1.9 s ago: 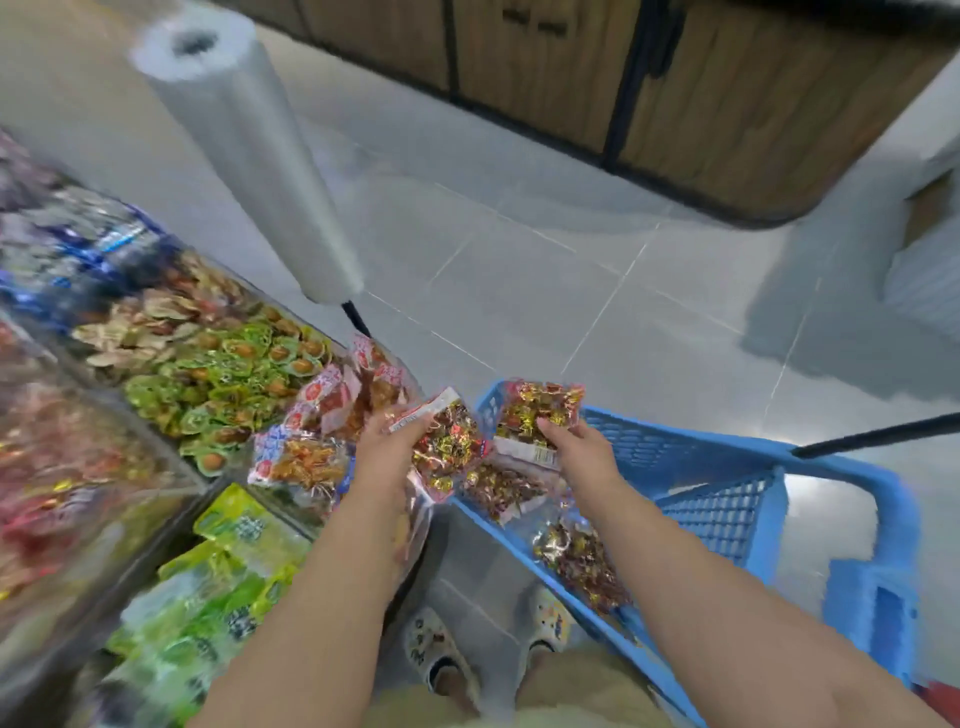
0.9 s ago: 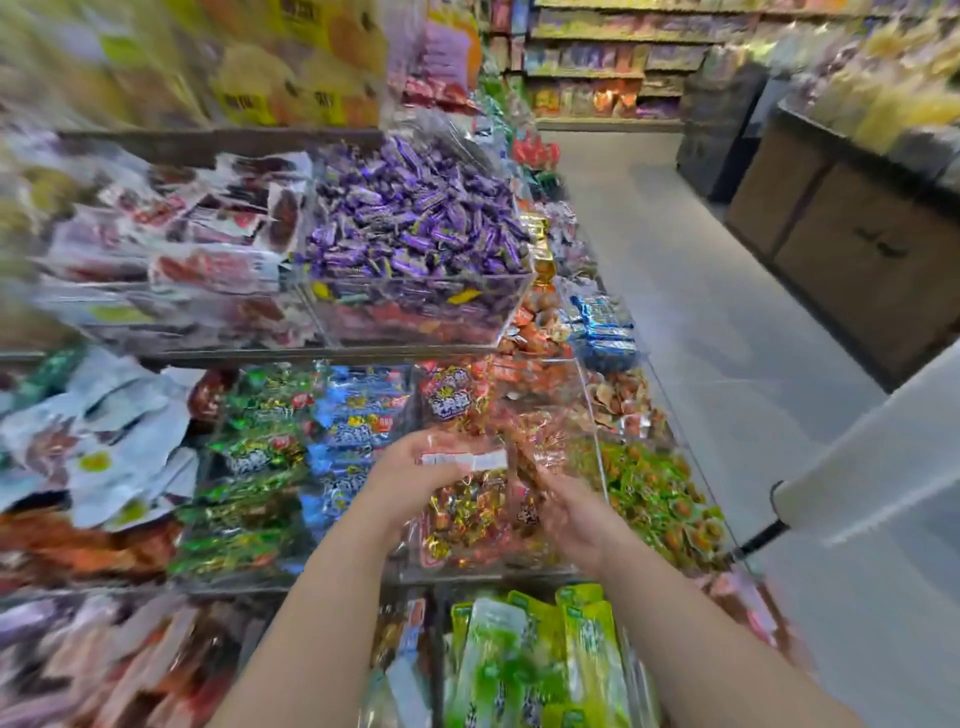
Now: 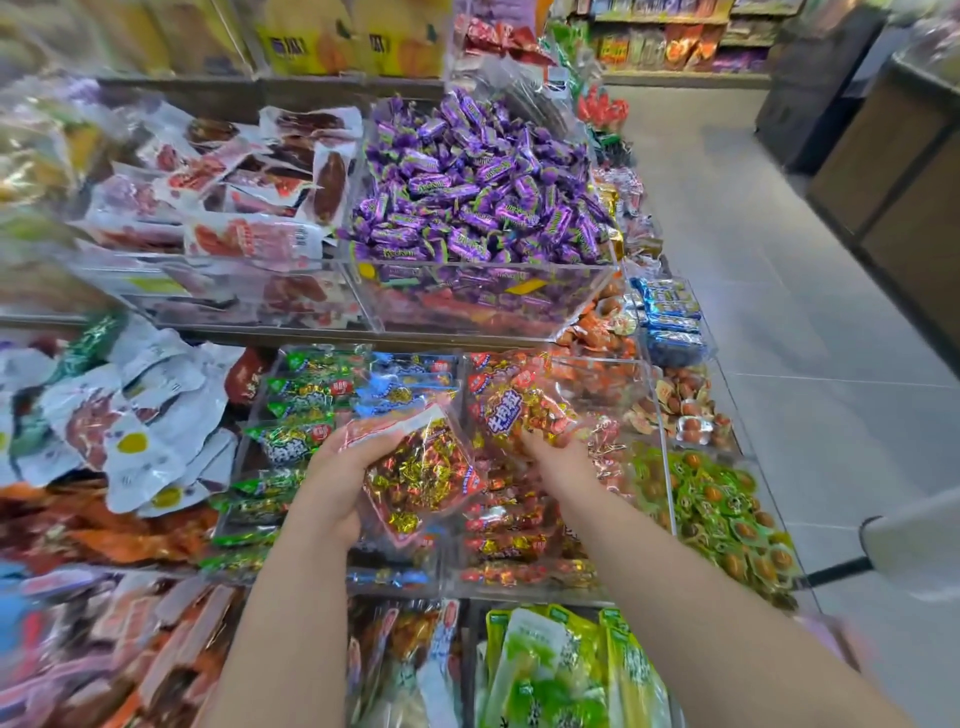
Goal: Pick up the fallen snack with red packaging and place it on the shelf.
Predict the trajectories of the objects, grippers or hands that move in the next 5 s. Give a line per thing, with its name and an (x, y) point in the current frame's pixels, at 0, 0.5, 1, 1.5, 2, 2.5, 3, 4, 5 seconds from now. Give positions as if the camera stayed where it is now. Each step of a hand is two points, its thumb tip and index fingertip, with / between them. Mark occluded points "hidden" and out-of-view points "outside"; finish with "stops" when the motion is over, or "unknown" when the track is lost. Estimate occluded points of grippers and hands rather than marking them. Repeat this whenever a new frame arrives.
red beef snack packet: (418, 471) (424, 475) (423, 472) (450, 475) (550, 462) (505, 453) (518, 466) (529, 444) (527, 431)
red beef snack packet: hidden hidden hidden hidden (468, 477) (444, 468) (409, 459) (424, 454) (390, 451)
left hand: (403, 436)/(392, 421) (409, 438)/(399, 424) (408, 436)/(401, 422) (446, 443)/(435, 417) (480, 416)/(431, 405) (465, 427)/(463, 416) (403, 413)/(399, 406) (415, 417)/(407, 407) (373, 414)/(367, 410)
right hand: (518, 430)/(562, 436) (531, 407)/(571, 380) (499, 441)/(578, 390) (517, 418)/(580, 388) (574, 448)/(581, 428) (484, 475)/(533, 412) (506, 508)/(544, 430) (556, 455)/(565, 442) (538, 422)/(516, 409)

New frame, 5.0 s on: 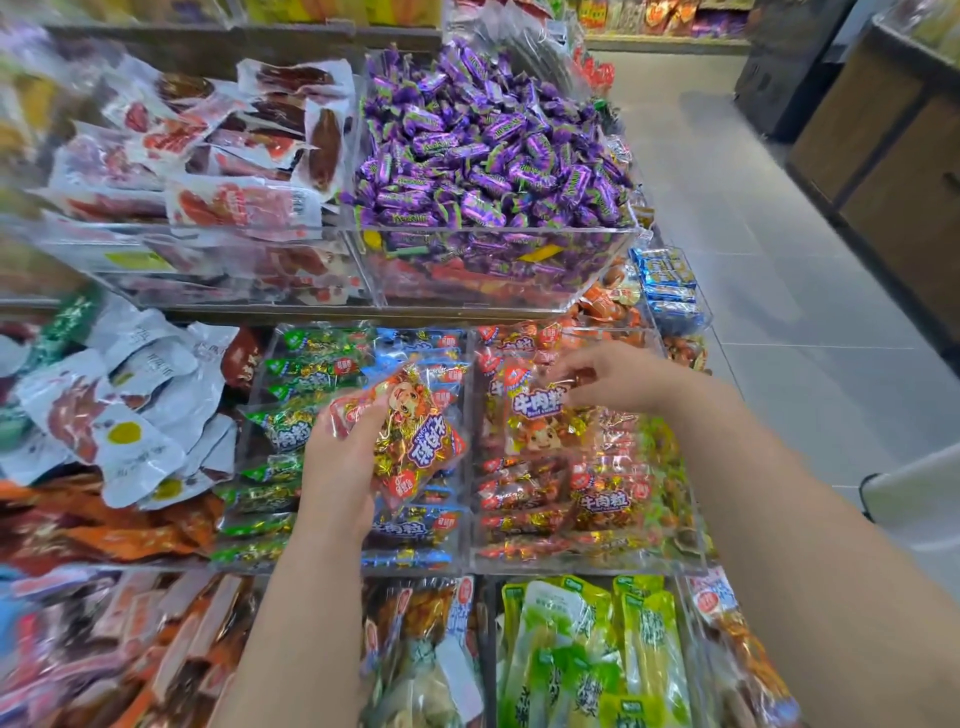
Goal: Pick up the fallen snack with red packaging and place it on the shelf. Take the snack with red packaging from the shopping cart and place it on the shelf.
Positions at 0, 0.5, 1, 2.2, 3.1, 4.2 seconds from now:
red beef snack packet: (543, 405) (525, 441) (518, 418) (529, 401) (529, 401) hidden
red beef snack packet: (405, 431) (429, 432) (439, 433) (526, 439) (526, 427) hidden
left hand: (387, 393)/(378, 389) (409, 397)/(403, 396) (421, 397)/(419, 396) (529, 463)/(488, 430) (506, 430)/(505, 347) outside
right hand: (556, 395)/(533, 383) (512, 459)/(574, 366) (506, 427)/(571, 376) (534, 446)/(590, 377) (510, 456)/(566, 382) outside

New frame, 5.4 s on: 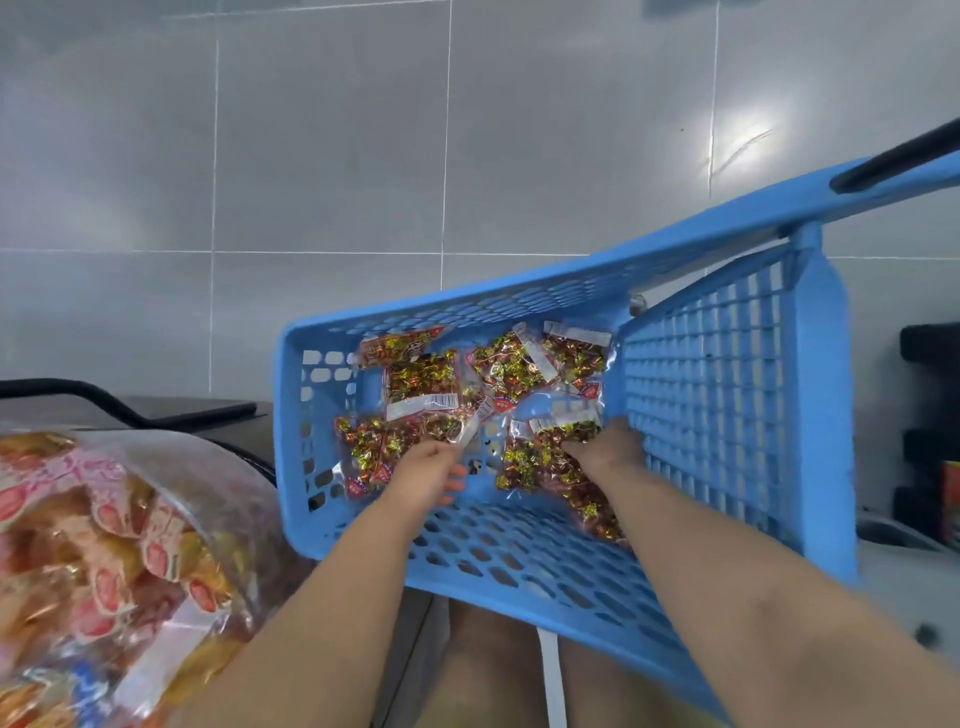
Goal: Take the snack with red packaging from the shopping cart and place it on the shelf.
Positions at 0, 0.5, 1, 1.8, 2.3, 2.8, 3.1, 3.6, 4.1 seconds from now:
red beef snack packet: (564, 447) (519, 439) (480, 418) (459, 447) hidden hidden hidden hidden hidden
red beef snack packet: hidden hidden (533, 462) (528, 451) (454, 445) (451, 438) (461, 439) (469, 398) hidden
red beef snack packet: (597, 510) (597, 510) (597, 510) (557, 475) (536, 456) (544, 463) (545, 450) (482, 454) (482, 467)
red beef snack packet: hidden hidden hidden hidden hidden (643, 534) (643, 534) (643, 534) (622, 520)
left hand: (455, 448)/(460, 452) (490, 427)/(485, 444) (483, 406)/(469, 405) (462, 410)/(461, 435) (451, 417)/(426, 411) (447, 411)/(414, 405) (460, 406)/(411, 400) (500, 425)/(463, 398) (486, 438)/(440, 413)
right hand: (561, 442)/(615, 425) (519, 426)/(547, 406) (559, 435)/(561, 432) (495, 455)/(556, 389) (551, 442)/(580, 437) (556, 453)/(578, 452) (555, 443)/(587, 428) (497, 438)/(523, 435) (557, 528)/(598, 509)

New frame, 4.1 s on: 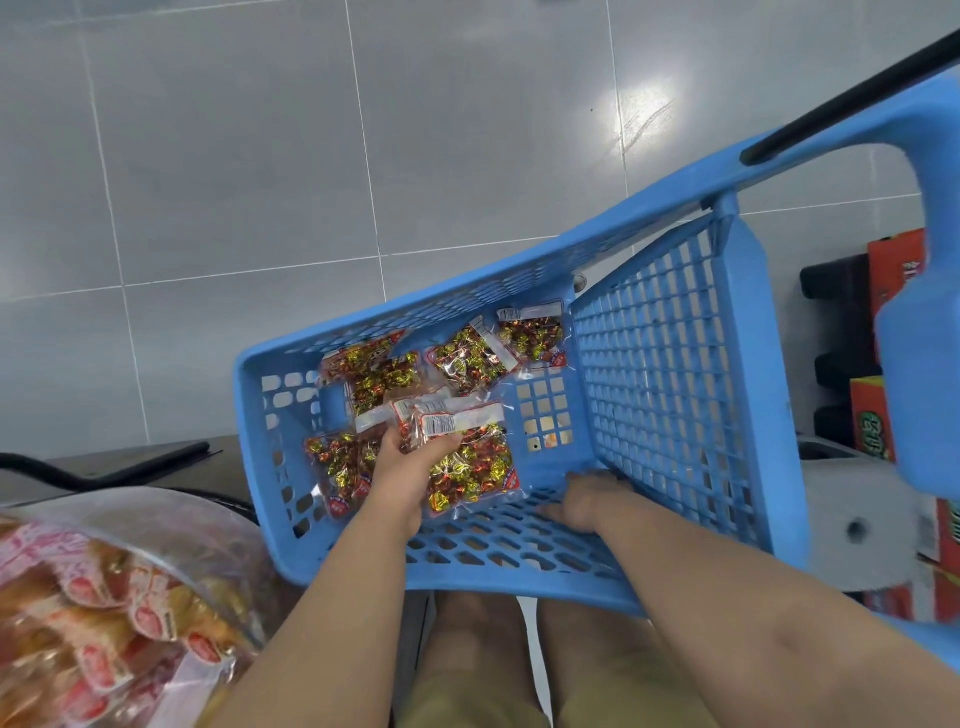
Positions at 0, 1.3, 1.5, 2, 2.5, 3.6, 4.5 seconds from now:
red beef snack packet: (466, 459) outside hidden hidden hidden hidden hidden
red beef snack packet: (600, 483) (226, 616) outside hidden hidden outside hidden
left hand: (464, 431)/(411, 416) outside unknown
right hand: (541, 503)/(575, 478) (322, 380)/(318, 432) outside unknown

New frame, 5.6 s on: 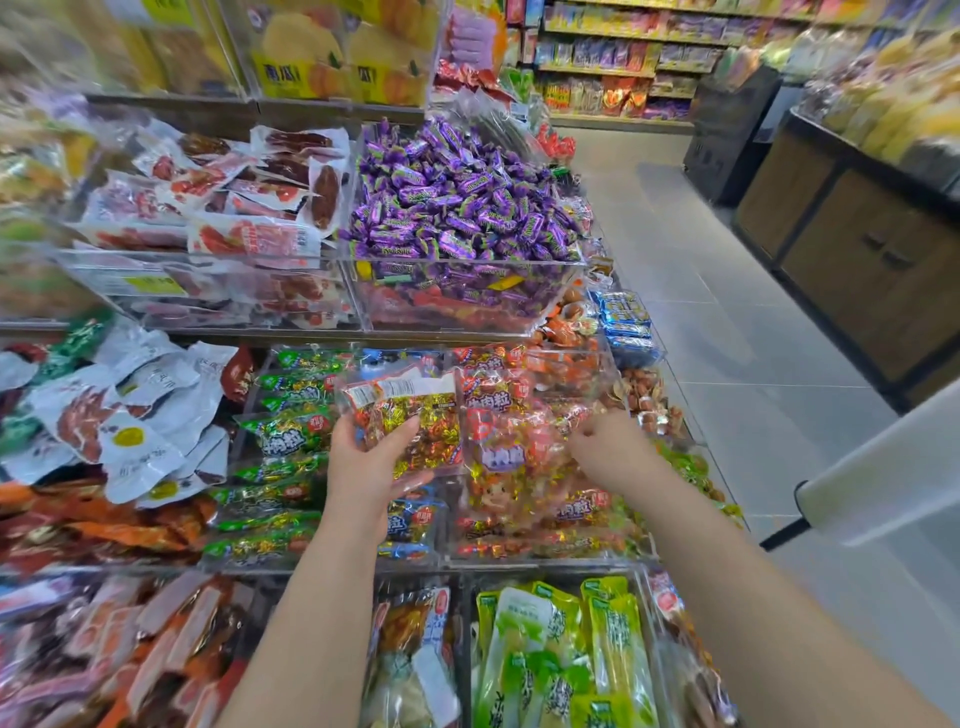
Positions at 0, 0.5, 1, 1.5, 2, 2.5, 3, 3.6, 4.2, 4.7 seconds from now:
red beef snack packet: hidden (390, 385) (382, 382) (393, 386) (418, 388) (447, 389) (397, 395) (407, 391) (406, 381) (525, 376)
red beef snack packet: (411, 425) (410, 431) (407, 422) (415, 425) (497, 430) (499, 451) (502, 508) (484, 500) (495, 515) (495, 515)
red beef snack packet: (514, 462) (511, 492) (498, 490) (498, 492) (504, 457) stops
left hand: (416, 419)/(362, 397) (410, 432)/(383, 412) (403, 421)/(375, 398) (414, 424)/(376, 406) (479, 423)/(455, 411) (479, 431)/(455, 402) (394, 398)/(367, 385) (407, 399)/(391, 382) (403, 389)/(392, 374) (511, 390)/(510, 362)
right hand: (574, 439)/(576, 465) (508, 492)/(535, 449) (487, 509)/(521, 460) (483, 504)/(555, 447) (517, 441)/(530, 408) (550, 483)/(544, 399) (511, 528)/(531, 448) (468, 518)/(554, 425) (525, 405)/(501, 426) (582, 359)/(535, 403)

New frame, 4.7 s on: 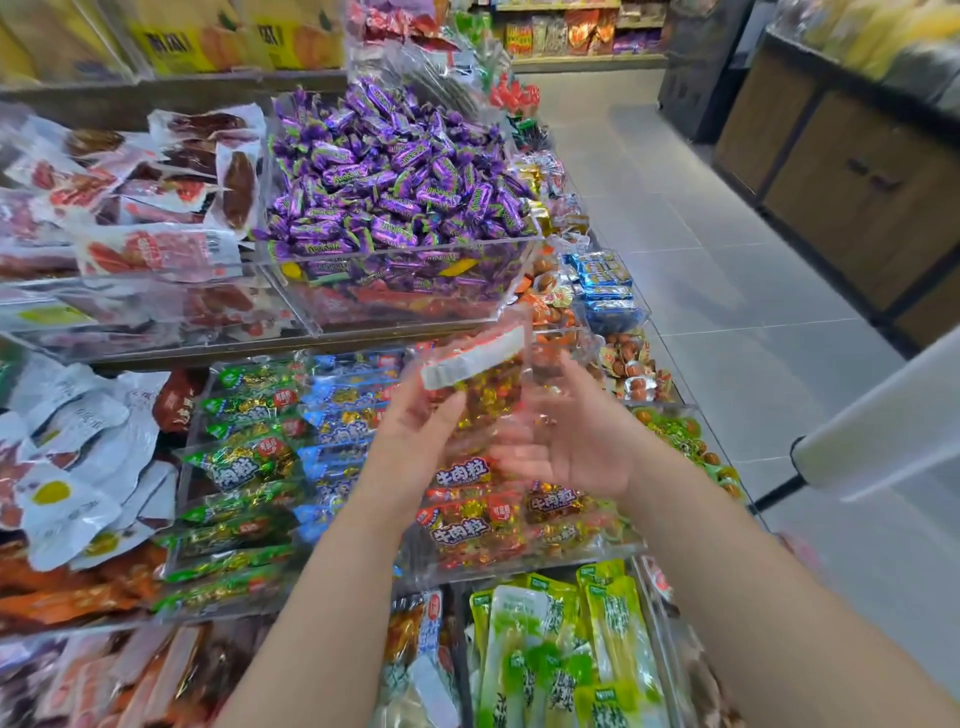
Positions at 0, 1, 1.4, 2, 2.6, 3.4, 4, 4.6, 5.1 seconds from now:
red beef snack packet: (477, 384) (533, 354) (538, 351) (532, 353) (530, 352) (581, 374) hidden hidden hidden
left hand: (467, 397)/(463, 364) (500, 528)/(479, 404) (502, 527)/(479, 403) (503, 528)/(480, 402) (503, 527)/(480, 402) (739, 593)/(735, 576) outside outside/(778, 708) outside
right hand: (546, 350)/(502, 401) (554, 373)/(548, 338) (577, 346)/(561, 331) (566, 355)/(560, 308) (533, 378)/(543, 353) (780, 608)/(772, 596) outside outside outside

